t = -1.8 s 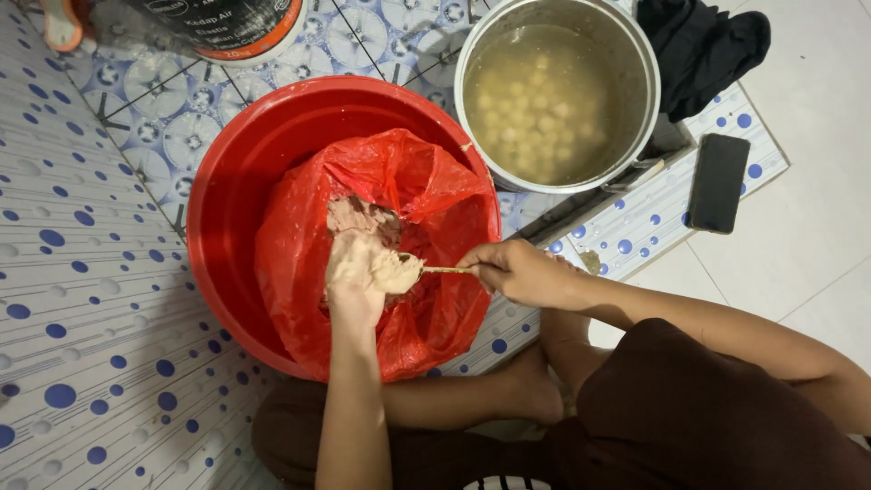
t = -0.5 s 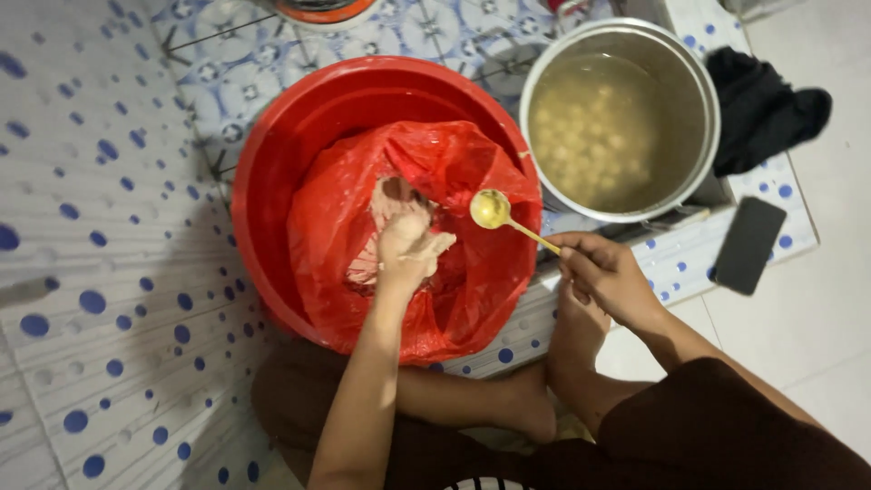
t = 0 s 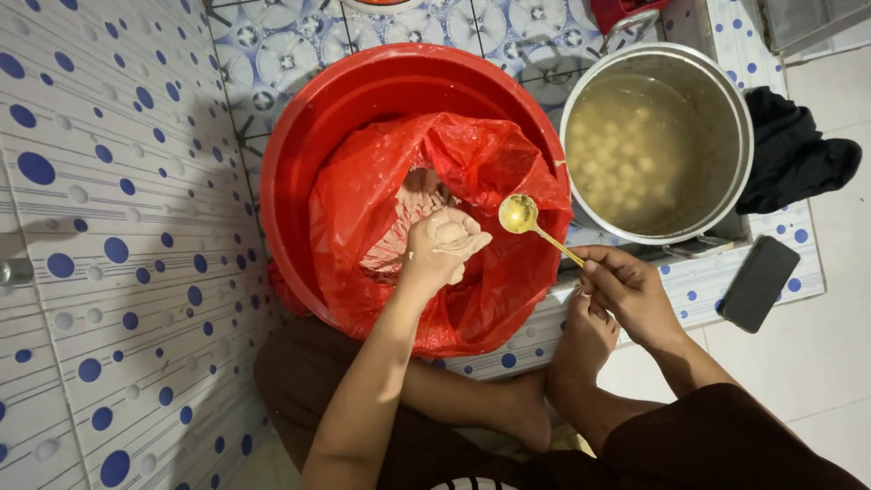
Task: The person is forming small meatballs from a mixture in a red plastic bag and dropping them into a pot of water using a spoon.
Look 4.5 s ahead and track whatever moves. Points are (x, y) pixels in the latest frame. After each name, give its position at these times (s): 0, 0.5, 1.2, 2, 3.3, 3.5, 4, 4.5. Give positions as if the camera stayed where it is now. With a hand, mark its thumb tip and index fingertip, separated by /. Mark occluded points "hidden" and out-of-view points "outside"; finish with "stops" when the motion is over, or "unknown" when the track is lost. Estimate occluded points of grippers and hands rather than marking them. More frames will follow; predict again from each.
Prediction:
gold spoon: (544, 235) (547, 236) (548, 234) (501, 224) (581, 196) (639, 171) (644, 151) (506, 248)
handful of meat paste: (448, 235) (447, 237) (446, 248) (456, 244) (434, 239) (433, 240) (436, 240) (429, 240)
small pale meatball: hidden hidden (445, 236) (456, 233) (555, 174) (615, 150) hidden hidden
left hand: (484, 235)/(472, 227) (452, 217)/(437, 229) (477, 235)/(462, 241) (489, 242)/(475, 229) (454, 233)/(446, 240) (453, 233)/(443, 243) (459, 230)/(445, 243) (443, 221)/(421, 225)
right hand: (590, 266)/(576, 253) (591, 265)/(577, 252) (592, 264)/(578, 252) (553, 265)/(534, 245) (618, 228)/(607, 224) (664, 201)/(655, 193) (665, 182)/(656, 171) (545, 273)/(532, 262)

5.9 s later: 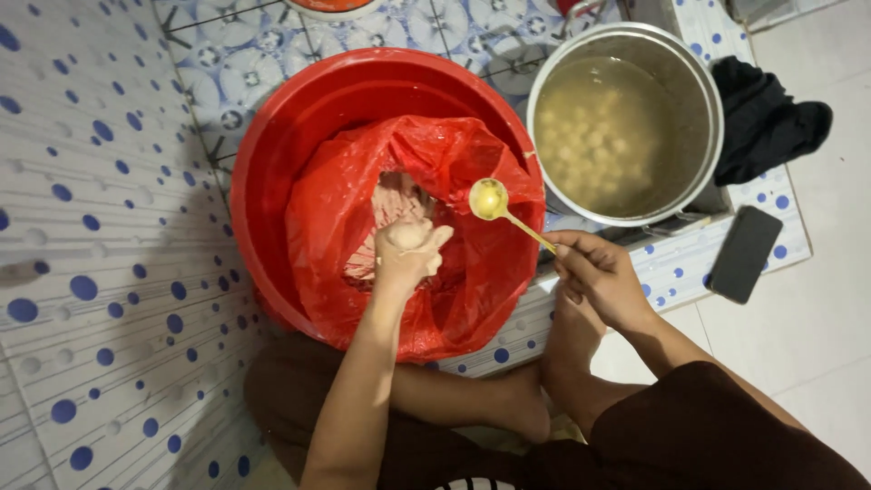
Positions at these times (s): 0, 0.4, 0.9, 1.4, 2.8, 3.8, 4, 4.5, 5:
gold spoon: (517, 223) (511, 225) (512, 224) (512, 225) (512, 223) (468, 223) (464, 225) (471, 241) (590, 150)
handful of meat paste: (410, 238) (417, 239) (418, 247) (419, 238) (420, 245) (431, 252) (430, 252) (432, 257) (418, 242)
small pale meatball: hidden hidden (415, 234) hidden (419, 232) (429, 235) (427, 233) (436, 234) (564, 128)
left hand: (445, 229)/(427, 235) (443, 225)/(439, 223) (441, 236)/(431, 237) (455, 240)/(439, 228) (452, 231)/(435, 233) (459, 238)/(446, 240) (459, 241)/(448, 241) (452, 239)/(445, 243) (437, 236)/(433, 239)
right hand: (560, 250)/(545, 235) (555, 251)/(540, 239) (557, 252)/(542, 240) (556, 251)/(542, 239) (556, 250)/(542, 238) (519, 260)/(499, 242) (517, 263)/(498, 247) (513, 264)/(496, 256) (620, 183)/(610, 174)

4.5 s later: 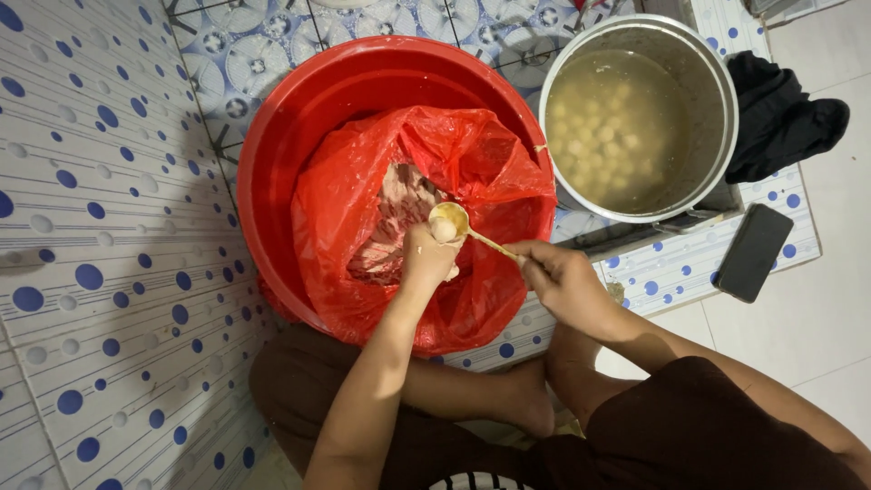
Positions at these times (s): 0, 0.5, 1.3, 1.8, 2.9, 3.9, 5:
gold spoon: (479, 237) (602, 146) (630, 111) (494, 241) (608, 138) (654, 141) (652, 129)
handful of meat paste: (437, 252) (422, 237) (421, 237) (419, 232) (416, 232) (415, 239) (423, 238)
small pale meatball: (444, 229) (575, 123) (610, 84) hidden hidden hidden hidden
left hand: (458, 234)/(451, 238) (442, 230)/(438, 234) (439, 225)/(432, 236) (440, 222)/(418, 220) (444, 218)/(423, 224) (446, 228)/(431, 227) (464, 231)/(442, 232)
right hand: (521, 261)/(504, 252) (631, 181)/(621, 171) (645, 152)/(639, 136) (537, 264)/(521, 253) (637, 170)/(627, 159) (669, 172)/(675, 160) (683, 165)/(674, 155)

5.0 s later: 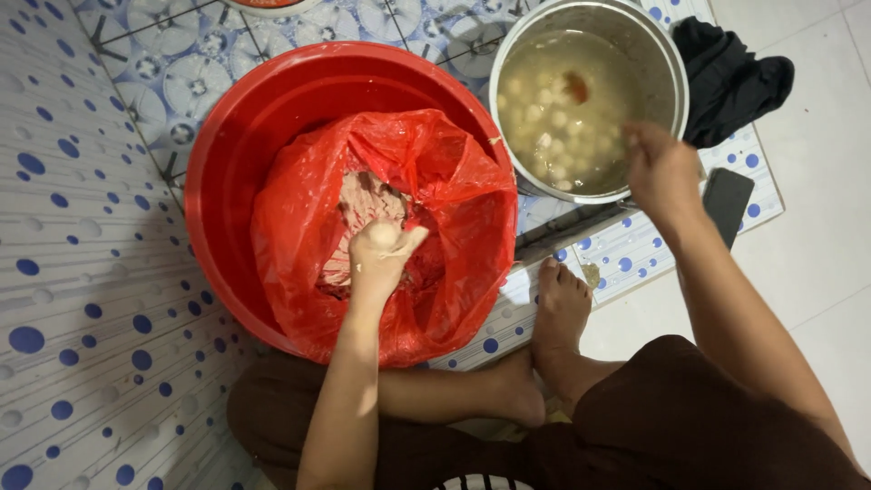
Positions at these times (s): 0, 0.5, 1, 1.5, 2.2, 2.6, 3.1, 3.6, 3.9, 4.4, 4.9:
gold spoon: (599, 109) (497, 179) (463, 204) (446, 213) (424, 229) (433, 245) (552, 141) (585, 110) (504, 160) (434, 253) (436, 259)
small pale meatball: (382, 234) (382, 236) (382, 238) (385, 238) (390, 237) (397, 242) (520, 121) (559, 88) hidden hidden hidden
left hand: (426, 235)/(404, 239) (424, 228)/(407, 210) (419, 239)/(402, 249) (428, 234)/(409, 223) (426, 237)/(416, 245) (417, 247)/(407, 245) (414, 236)/(407, 245) (416, 236)/(408, 248) (413, 232)/(393, 244) (385, 232)/(368, 249) (374, 220)/(361, 233)
right hand: (634, 142)/(624, 132) (547, 201)/(532, 198) (522, 227)/(500, 219) (503, 238)/(482, 220) (486, 261)/(462, 243) (484, 263)/(466, 257) (587, 171)/(580, 181) (608, 142)/(599, 131) (543, 185)/(531, 202) (482, 265)/(466, 264) (477, 273)/(465, 266)

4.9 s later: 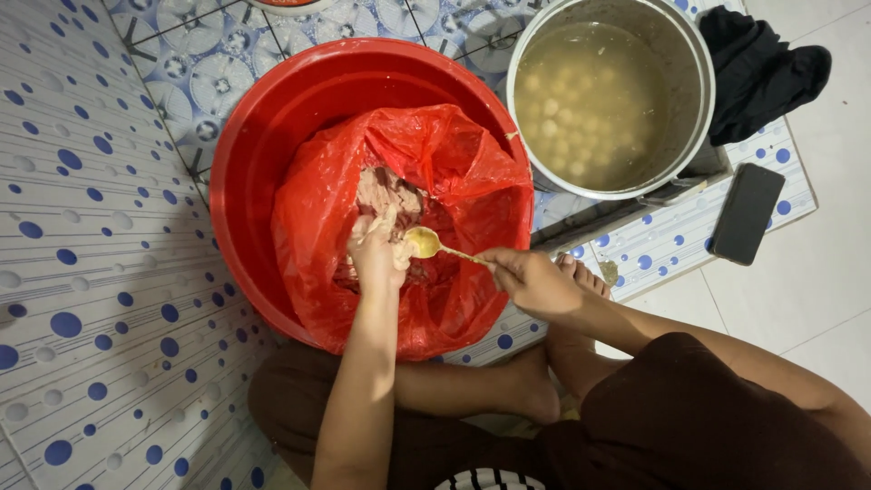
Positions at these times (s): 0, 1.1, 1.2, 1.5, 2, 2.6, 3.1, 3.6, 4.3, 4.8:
gold spoon: (450, 252) (427, 253) (433, 241) (440, 228) (478, 201) (486, 200) stops
handful of meat paste: (385, 240) (401, 247) (409, 240) (398, 236) (402, 232) (409, 238) (410, 240) (411, 243) (414, 249) (412, 238)
left hand: (390, 213)/(377, 225) (376, 206)/(392, 214) (383, 211)/(400, 217) (377, 207)/(395, 213) (435, 227)/(421, 221) (424, 229)/(425, 224) (440, 237)/(427, 242) (414, 218)/(427, 239) (445, 237)/(433, 245) (445, 228)/(438, 221)
right hand: (492, 266)/(480, 259) (493, 274)/(464, 252) (495, 269)/(465, 244) (504, 258)/(477, 235) (518, 229)/(502, 214) (533, 227)/(516, 214) stops

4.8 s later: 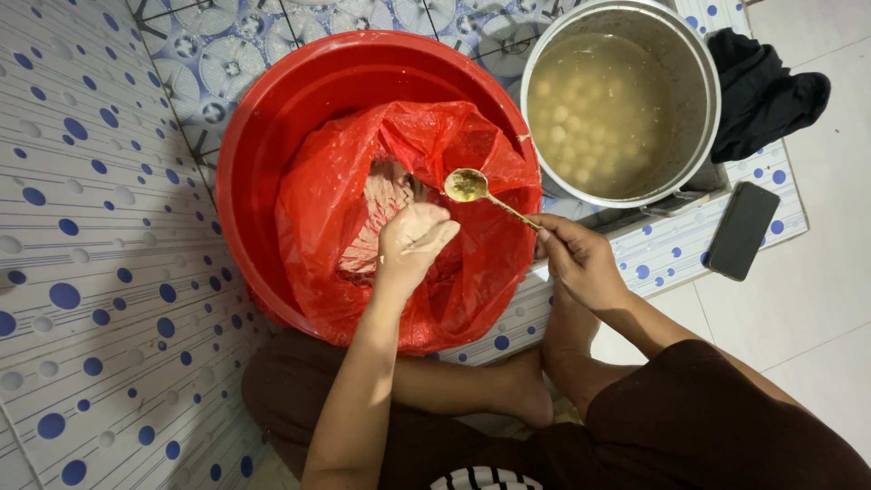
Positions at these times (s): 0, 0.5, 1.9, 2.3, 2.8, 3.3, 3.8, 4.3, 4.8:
gold spoon: (497, 203) (497, 203) (460, 226) (470, 240) (598, 122) (621, 100) (623, 119) (640, 133) (666, 150)
handful of meat paste: (421, 233) (418, 245) (427, 243) (419, 249) (412, 234) (407, 236) (403, 246) (394, 193) (396, 190)
small pale meatball: (416, 234) (415, 234) (426, 229) (436, 240) (573, 107) hidden hidden hidden hidden
left hand: (454, 225)/(447, 218) (450, 231)/(433, 238) (455, 226)/(446, 231) (443, 233)/(439, 230) (434, 232)/(425, 238) (427, 230)/(417, 235) (421, 249)/(409, 231) (407, 214)/(394, 168) (405, 210)/(408, 212)
right hand: (541, 230)/(525, 218) (540, 230)/(524, 218) (510, 254)/(492, 236) (526, 252)/(507, 248) (625, 149)/(616, 143) (646, 129)/(637, 115) (652, 148)/(637, 141) (673, 165)/(660, 158) (701, 185)/(690, 178)

